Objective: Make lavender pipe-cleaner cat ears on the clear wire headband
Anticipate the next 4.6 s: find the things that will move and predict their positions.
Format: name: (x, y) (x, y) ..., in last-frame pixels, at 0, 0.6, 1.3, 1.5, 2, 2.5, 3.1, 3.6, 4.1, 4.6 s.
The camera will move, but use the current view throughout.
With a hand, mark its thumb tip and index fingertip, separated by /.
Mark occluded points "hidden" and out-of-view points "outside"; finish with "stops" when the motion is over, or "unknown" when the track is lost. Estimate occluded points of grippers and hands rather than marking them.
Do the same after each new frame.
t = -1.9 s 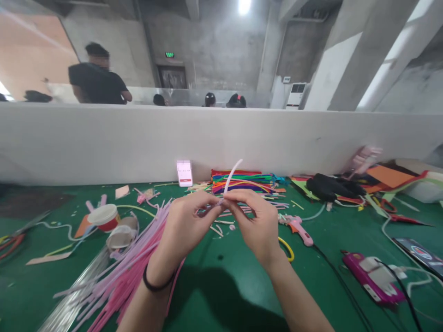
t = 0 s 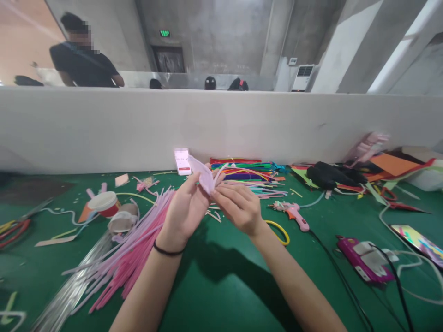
wire headband with lavender pipe-cleaner ear: (203, 175) (186, 184) (170, 184) (175, 184) (180, 191) (183, 193) (182, 193) (182, 192) (187, 194) (188, 194)
scissors with red and yellow handles: (274, 231) (274, 231) (255, 225) (231, 234) (210, 237) stops
left hand: (199, 171)/(212, 165) (186, 171)/(190, 167) (166, 165)/(170, 168) (169, 164)/(175, 170) (175, 168)/(174, 180) (183, 169)/(180, 180) (182, 169)/(180, 180) (181, 169)/(179, 180) (188, 172)/(186, 181) (190, 172)/(186, 182)
right hand: (219, 202)/(208, 195) (251, 204)/(247, 198) (254, 230)/(255, 220) (228, 254)/(231, 220) (203, 263)/(217, 228) (199, 259)/(214, 227) (202, 255)/(216, 225) (203, 257)/(216, 226) stops

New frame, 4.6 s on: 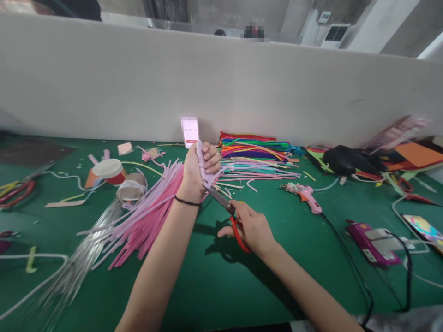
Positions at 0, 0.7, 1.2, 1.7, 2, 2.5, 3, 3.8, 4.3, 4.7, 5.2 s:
wire headband with lavender pipe-cleaner ear: (203, 166) (209, 167) (209, 168) (212, 168) (214, 165) (199, 162) (180, 154) (224, 146) (224, 147) (224, 146) (228, 146)
scissors with red and yellow handles: (231, 213) (234, 218) (235, 219) (237, 220) (237, 217) (251, 206) (249, 210) (263, 212) stops
left hand: (205, 141)/(202, 152) (208, 143)/(209, 154) (209, 143)/(210, 154) (211, 143)/(213, 154) (205, 137)/(218, 150) (199, 131)/(206, 137) (150, 120)/(172, 113) (200, 127)/(214, 112) (200, 131)/(216, 110) (205, 131)/(220, 117) (210, 138)/(226, 123)
right hand: (219, 231)/(228, 204) (219, 227)/(233, 221) (222, 225)/(236, 218) (224, 219)/(236, 220) (225, 216)/(235, 221) (244, 205)/(252, 213) (244, 212)/(241, 203) (250, 162)/(244, 160) (250, 165)/(244, 164) (250, 162)/(248, 168) (253, 162)/(250, 166)

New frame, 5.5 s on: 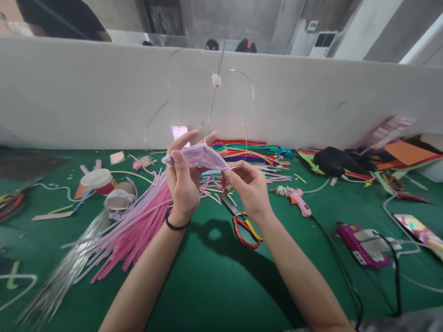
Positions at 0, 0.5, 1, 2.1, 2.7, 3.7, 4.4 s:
wire headband with lavender pipe-cleaner ear: (199, 156) (201, 158) (213, 155) (220, 158) (219, 160) (211, 158) (203, 180)
left hand: (177, 148)/(196, 135) (176, 150)/(195, 131) (202, 149)/(214, 149) (208, 151)/(219, 160) (210, 153)/(219, 158) (192, 148)/(197, 158) (205, 179)/(201, 183)
right hand: (226, 171)/(225, 174) (226, 173)/(231, 177) (237, 164)/(238, 171) (236, 159)/(227, 163) (233, 161)/(226, 163) (241, 159)/(229, 159) (256, 181)/(243, 181)

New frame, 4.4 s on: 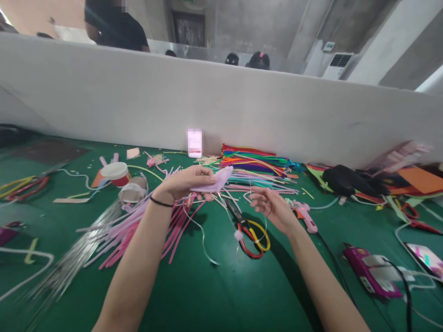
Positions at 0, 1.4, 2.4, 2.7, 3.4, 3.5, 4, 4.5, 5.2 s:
wire headband with lavender pipe-cleaner ear: (216, 183) (200, 230) (197, 230) (198, 230) stops
scissors with red and yellow handles: (246, 227) (252, 226) (239, 228) (239, 228) (240, 229) (240, 228) (239, 227) (241, 229) (241, 219)
left hand: (219, 181)/(214, 185) (209, 227)/(214, 219) (209, 226)/(212, 217) (209, 225)/(211, 218) (209, 226)/(214, 216) (210, 225)/(214, 216) (209, 223)/(214, 212) (210, 225)/(214, 214) (208, 222)/(211, 212)
right hand: (266, 189)/(252, 188) (245, 232)/(249, 221) (246, 236)/(238, 221) (246, 236)/(238, 221) (247, 236)/(240, 222) (247, 236)/(239, 222) (245, 236)/(240, 221) (246, 239)/(240, 223) (255, 222)/(241, 216)

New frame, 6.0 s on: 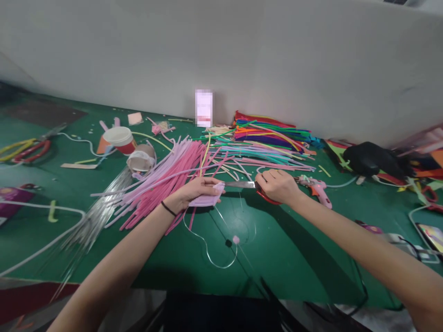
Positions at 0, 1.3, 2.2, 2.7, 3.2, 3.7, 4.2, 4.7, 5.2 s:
right hand: (261, 179)/(261, 179) (257, 191)/(262, 189) (251, 194)/(259, 186) (250, 193)/(259, 187) (257, 184)/(259, 182) (256, 184)/(260, 183) (254, 195)/(265, 180) (259, 201)/(263, 190) (259, 200)/(264, 191)

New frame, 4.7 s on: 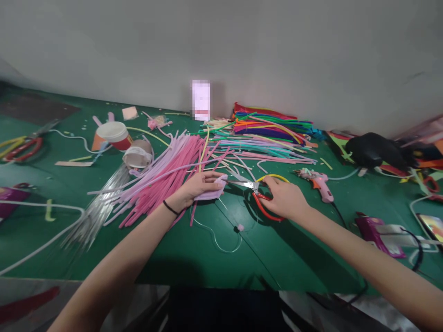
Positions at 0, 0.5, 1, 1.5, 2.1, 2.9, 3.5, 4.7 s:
scissors with red and yellow handles: (256, 187) (256, 187) (264, 183) (251, 192) (253, 188) (255, 182) (257, 185) (272, 193)
left hand: (224, 188)/(225, 178) (225, 188)/(227, 175) (225, 190)/(227, 178) (225, 189)/(226, 178) (224, 188)/(225, 179) (223, 188)/(226, 183) (224, 193)/(227, 186) (226, 197)/(227, 193)
right hand: (260, 195)/(264, 184) (259, 195)/(265, 185) (263, 192)/(272, 181) (254, 202)/(262, 192) (258, 198)/(263, 190) (266, 179)/(266, 182) (268, 184)/(269, 186) (229, 187)/(231, 189)

